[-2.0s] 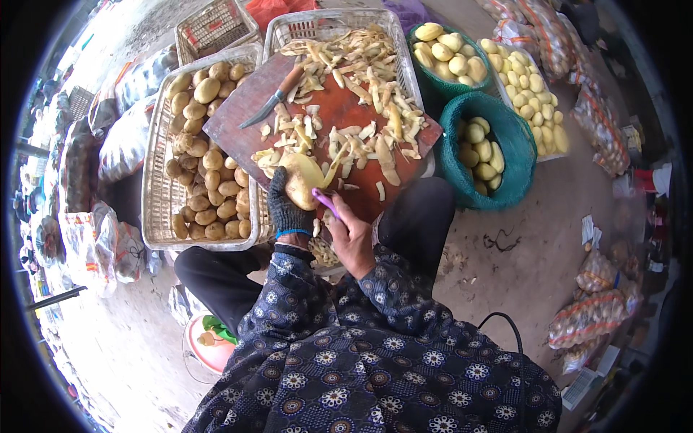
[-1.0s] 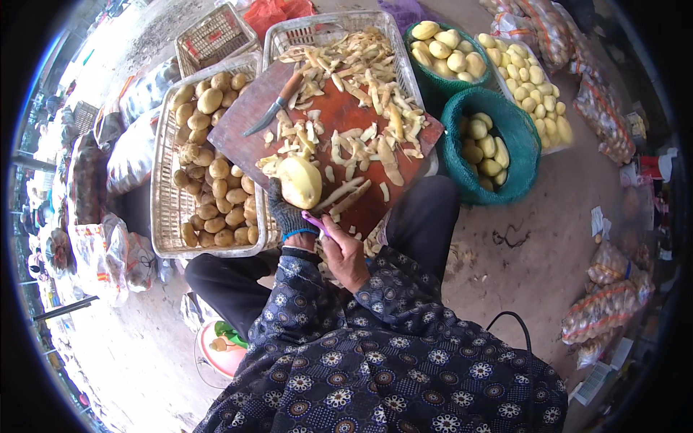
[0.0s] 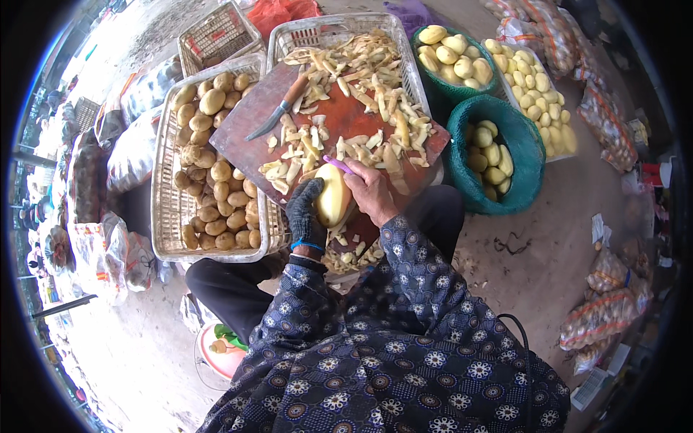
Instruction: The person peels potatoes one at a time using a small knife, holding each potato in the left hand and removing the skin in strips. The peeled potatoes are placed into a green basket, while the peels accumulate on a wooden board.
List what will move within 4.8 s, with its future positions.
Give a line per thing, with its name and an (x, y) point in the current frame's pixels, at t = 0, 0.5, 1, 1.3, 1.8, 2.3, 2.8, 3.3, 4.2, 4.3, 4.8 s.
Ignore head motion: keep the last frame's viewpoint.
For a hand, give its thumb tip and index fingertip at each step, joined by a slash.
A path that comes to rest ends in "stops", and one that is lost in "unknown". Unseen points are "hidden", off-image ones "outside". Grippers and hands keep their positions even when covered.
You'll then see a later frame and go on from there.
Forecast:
large partly peeled potato: (330, 195) (312, 196) (309, 197) (311, 202) (311, 201) (309, 199) (301, 198) (310, 190) (304, 203) (309, 205) (302, 204)
purple peeler: (339, 166) (323, 168) (332, 181) (324, 186) (321, 184) (328, 216) (319, 186) (327, 218) (324, 183) (325, 185) (316, 179)
left hand: (311, 185)/(315, 177) (311, 198)/(307, 173) (293, 189)/(295, 180) (308, 194)/(299, 185) (327, 220)/(294, 176) (328, 220)/(295, 175) (293, 170)/(289, 161) (306, 169)/(302, 166) (321, 207)/(304, 182) (325, 212)/(307, 187) (294, 205)/(298, 177)
right hand: (347, 174)/(344, 158) (333, 180)/(324, 167) (335, 193)/(334, 179) (328, 195)/(329, 180) (332, 191)/(327, 178) (336, 230)/(335, 211) (324, 202)/(325, 184) (328, 240)/(330, 216) (329, 198)/(321, 179) (332, 200)/(322, 181) (327, 189)/(320, 177)

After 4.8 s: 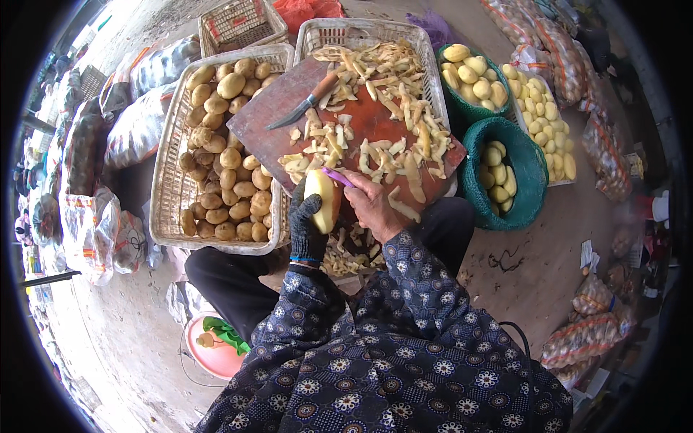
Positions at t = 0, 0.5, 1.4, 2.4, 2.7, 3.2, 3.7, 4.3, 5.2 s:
purple peeler: (338, 178) (333, 186) (330, 195) (329, 185) (329, 189) (369, 229) (344, 193) (362, 195) (366, 211)
left hand: (315, 201)/(318, 173) (312, 205)/(315, 177) (290, 200)/(308, 185) (293, 190)/(309, 178) (304, 195)/(317, 183) (294, 194)/(313, 183) (306, 197)/(322, 188) (301, 188)/(316, 177) (343, 206)/(318, 179)
right hand: (349, 189)/(341, 176) (343, 199)/(338, 182) (334, 208)/(336, 189) (337, 196)/(331, 180) (337, 198)/(335, 182) (378, 245)/(379, 220) (348, 204)/(350, 184) (370, 210)/(369, 189) (372, 224)/(373, 201)

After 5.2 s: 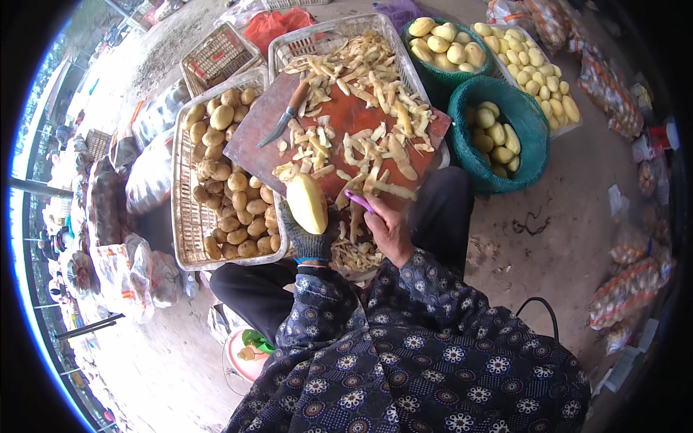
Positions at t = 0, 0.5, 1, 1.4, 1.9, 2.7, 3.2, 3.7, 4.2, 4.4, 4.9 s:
large partly peeled potato: (306, 202) (327, 208) (308, 206) (325, 211) (333, 211) (323, 210) (346, 214) (339, 207) (338, 209) (307, 201) (319, 211)
purple peeler: (360, 201) (336, 192) (350, 203) (332, 186) (341, 206) (337, 186) (356, 206) (344, 200) (357, 238) (355, 235) (328, 202)
left hand: (337, 202)/(310, 181) (339, 201)/(331, 182) (330, 205)/(316, 186) (341, 197)/(335, 178) (314, 204)/(328, 191) (320, 198)/(326, 181) (329, 202)/(340, 191) (304, 199)/(334, 180) (317, 200)/(332, 186) (276, 198)/(297, 179) (299, 203)/(317, 182)
right hand: (367, 213)/(365, 190) (346, 204)/(342, 184) (363, 218)/(358, 193) (342, 199)/(338, 178) (350, 219)/(347, 195) (345, 195)/(341, 178) (366, 220)/(363, 196) (352, 212)/(349, 192) (371, 257)/(366, 235) (369, 248)/(364, 227) (340, 212)/(337, 190)

